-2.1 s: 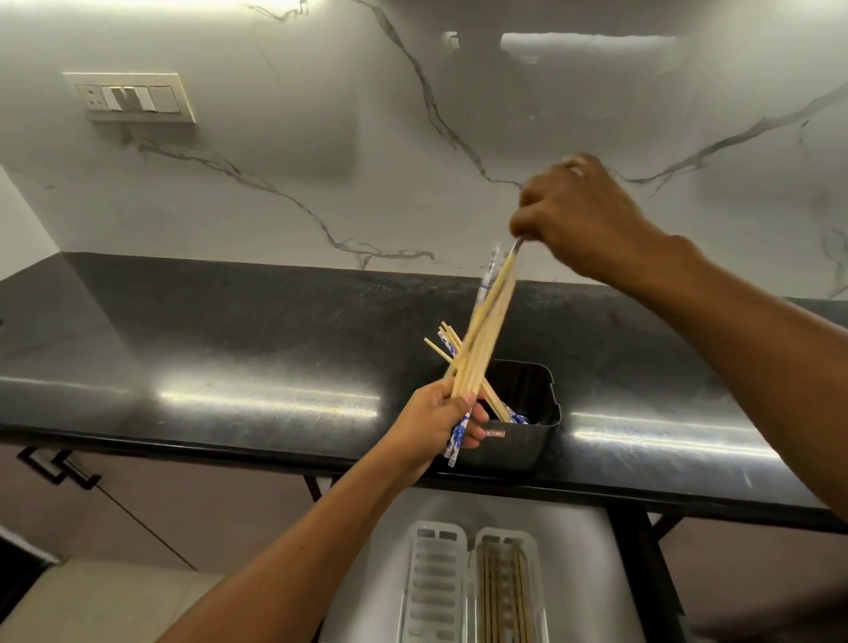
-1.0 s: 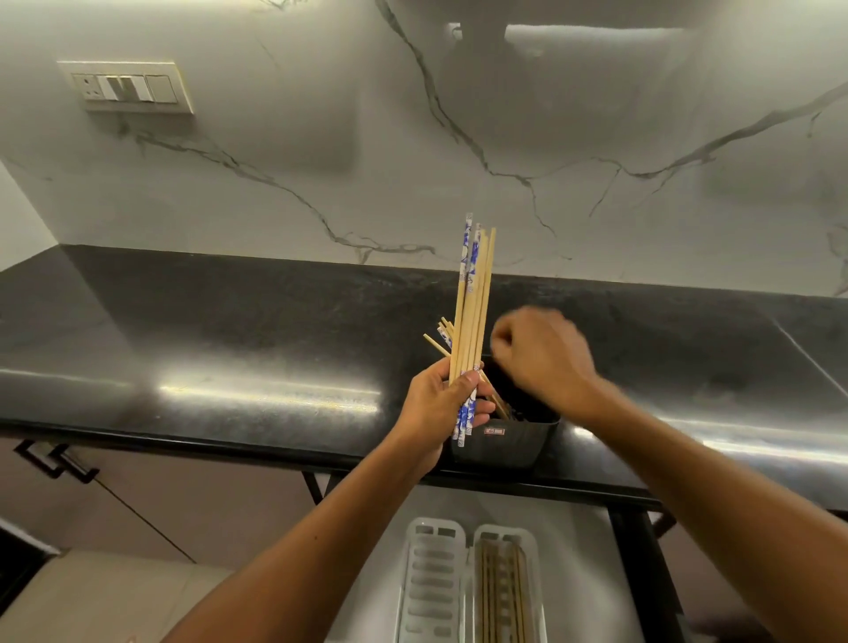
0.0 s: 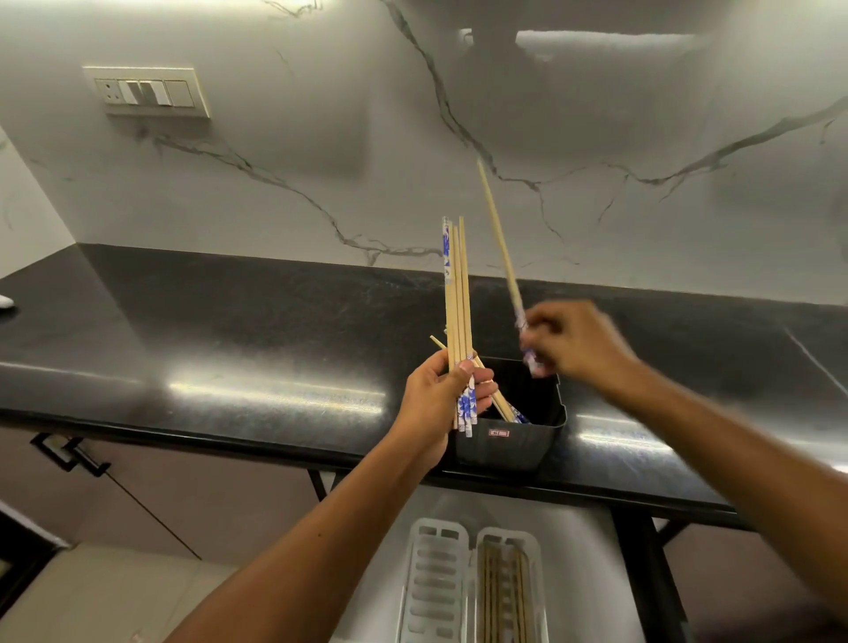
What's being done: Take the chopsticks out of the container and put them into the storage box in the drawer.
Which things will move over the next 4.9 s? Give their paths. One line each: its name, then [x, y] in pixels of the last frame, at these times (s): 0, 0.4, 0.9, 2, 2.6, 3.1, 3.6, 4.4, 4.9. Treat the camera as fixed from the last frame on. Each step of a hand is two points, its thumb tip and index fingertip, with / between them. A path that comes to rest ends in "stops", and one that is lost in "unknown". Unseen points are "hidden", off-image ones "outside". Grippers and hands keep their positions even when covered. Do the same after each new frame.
bunch of wooden chopsticks with blue ends: [460, 325] [468, 328] [479, 346] [462, 326] [465, 349] [500, 353] [470, 438] [438, 556] [431, 617]
left hand: [469, 360]/[479, 355] [478, 362]/[483, 354] [480, 379]/[486, 370] [464, 368]/[475, 355] [464, 376]/[478, 363] [481, 401]/[498, 393] [468, 487]/[478, 488] [437, 592]/[442, 580] [425, 633]/outside
right hand: [527, 335]/[519, 330] [483, 389]/[487, 388] [494, 327]/[492, 315] [480, 375]/[477, 370] [469, 382]/[462, 378] [482, 320]/[486, 319] [455, 405]/[448, 411] [430, 539]/[426, 540] [429, 592]/[428, 595]

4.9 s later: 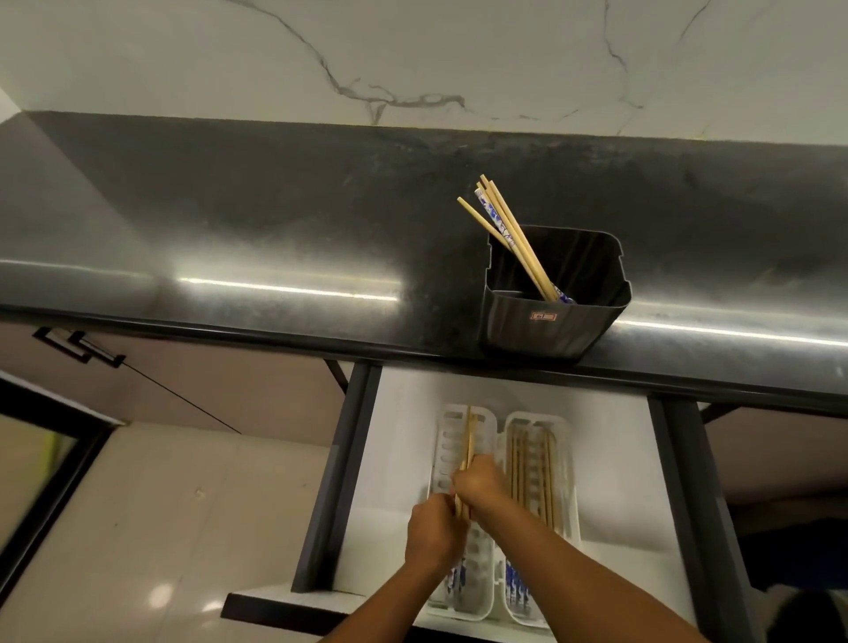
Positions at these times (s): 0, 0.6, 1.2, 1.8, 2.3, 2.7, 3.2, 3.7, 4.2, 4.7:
bunch of wooden chopsticks with blue ends: [462, 497] [460, 503] [452, 498] [456, 475] stops
bunch of wooden chopsticks with blue ends: [522, 245] [522, 245] [522, 245] [524, 249] [529, 249] [554, 225] [593, 104] [577, 159] [560, 167] [507, 125]
left hand: [455, 507]/[461, 522] [449, 507]/[452, 509] [450, 482]/[453, 489] [456, 218]/[471, 216] [475, 201]/[491, 192] [474, 196]/[494, 201] [532, 169]/[544, 156] [563, 237]/[583, 253] [527, 243]/[541, 261] [524, 198]/[548, 198]
right hand: [457, 471]/[456, 473] [451, 488]/[450, 482] [479, 417]/[477, 430] [498, 220]/[506, 202] [499, 218]/[499, 212] [536, 173]/[535, 171] outside [613, 18]/outside [643, 4]/[627, 8] [558, 192]/[546, 196]

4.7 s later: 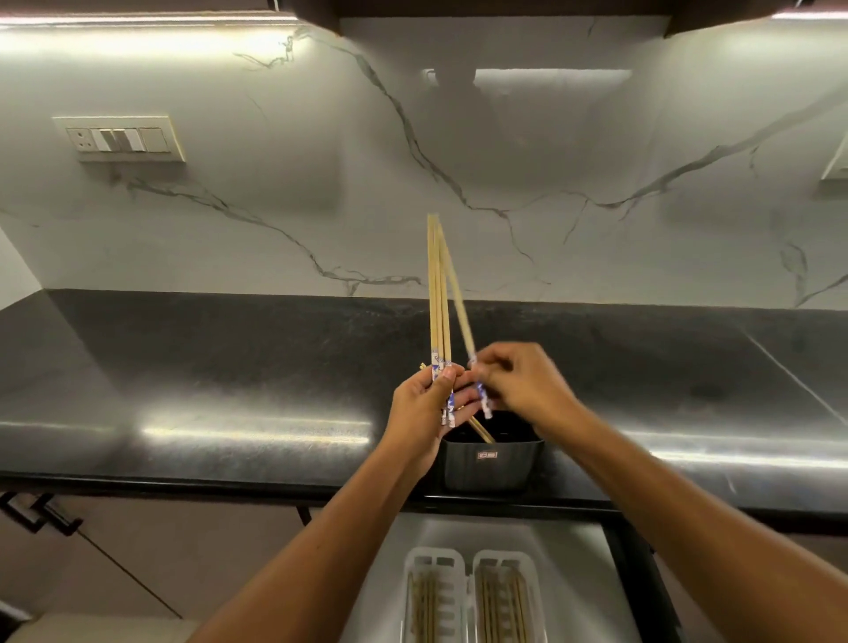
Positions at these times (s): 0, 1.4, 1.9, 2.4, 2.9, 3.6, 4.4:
bunch of wooden chopsticks with blue ends: [441, 318] [610, 354] [597, 406] [622, 455] [457, 605] outside outside
pair of wooden chopsticks: [476, 424] [476, 424] [476, 424] [476, 424] [476, 424] [476, 424] [462, 412]
left hand: [453, 369]/[470, 368] [596, 418]/[603, 430] [580, 446]/[595, 470] [585, 531]/[581, 512] outside/[448, 623] outside [405, 469]/[415, 473]
right hand: [475, 365]/[468, 367] [590, 365]/[580, 373] [578, 405]/[566, 422] [595, 458]/[579, 481] [437, 612]/[428, 625] outside [474, 402]/[467, 404]

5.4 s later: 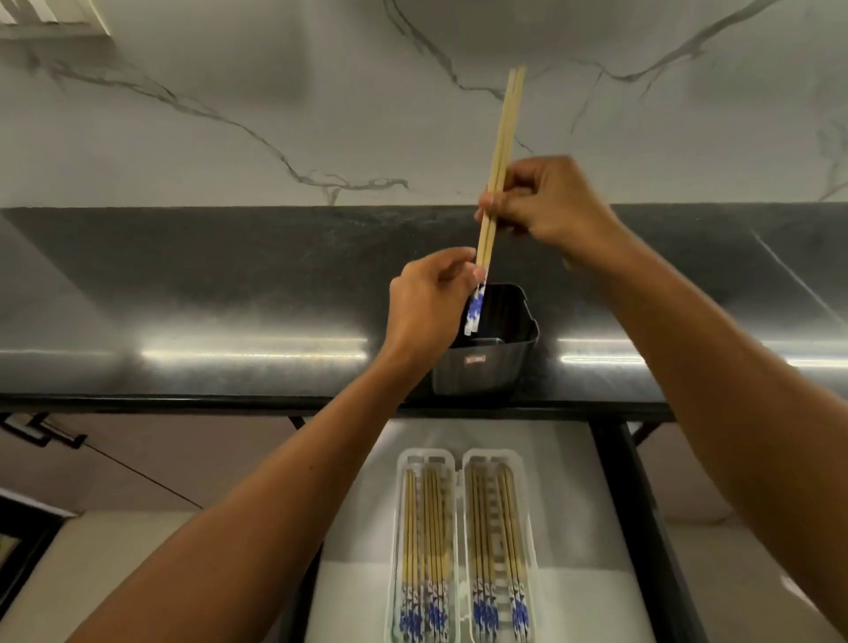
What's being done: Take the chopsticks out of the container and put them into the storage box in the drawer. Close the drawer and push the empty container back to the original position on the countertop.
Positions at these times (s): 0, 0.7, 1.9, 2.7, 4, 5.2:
pair of wooden chopsticks: [494, 202] [503, 525] [503, 551] [492, 566] hidden hidden
white-lined drawer with black handle: [474, 537] [474, 537] [474, 537] [468, 558] [468, 443] [474, 408]
left hand: [475, 265]/[478, 253] [507, 570]/[504, 582] [494, 566]/[492, 571] outside [405, 437]/[405, 392] [443, 395]/[438, 333]
right hand: [482, 198]/[478, 202] [495, 503]/[495, 502] [502, 533]/[498, 538] outside [500, 432]/[527, 390] [500, 386]/[512, 321]

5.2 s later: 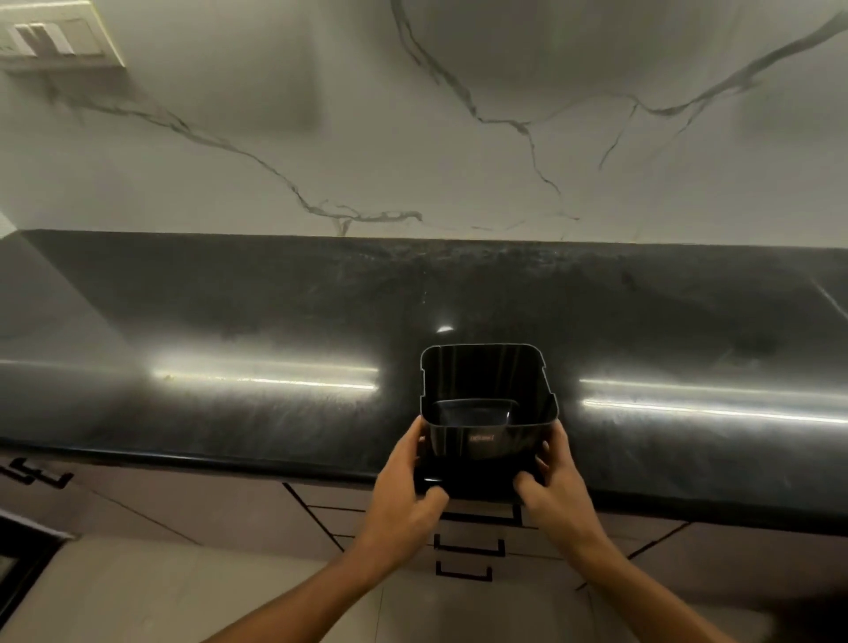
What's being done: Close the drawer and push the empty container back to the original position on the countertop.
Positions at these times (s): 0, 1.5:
black plastic container: [486, 414] [465, 226]
left hand: [442, 483]/[438, 411] [445, 253]/[448, 219]
right hand: [511, 474]/[527, 399] [479, 257]/[494, 226]

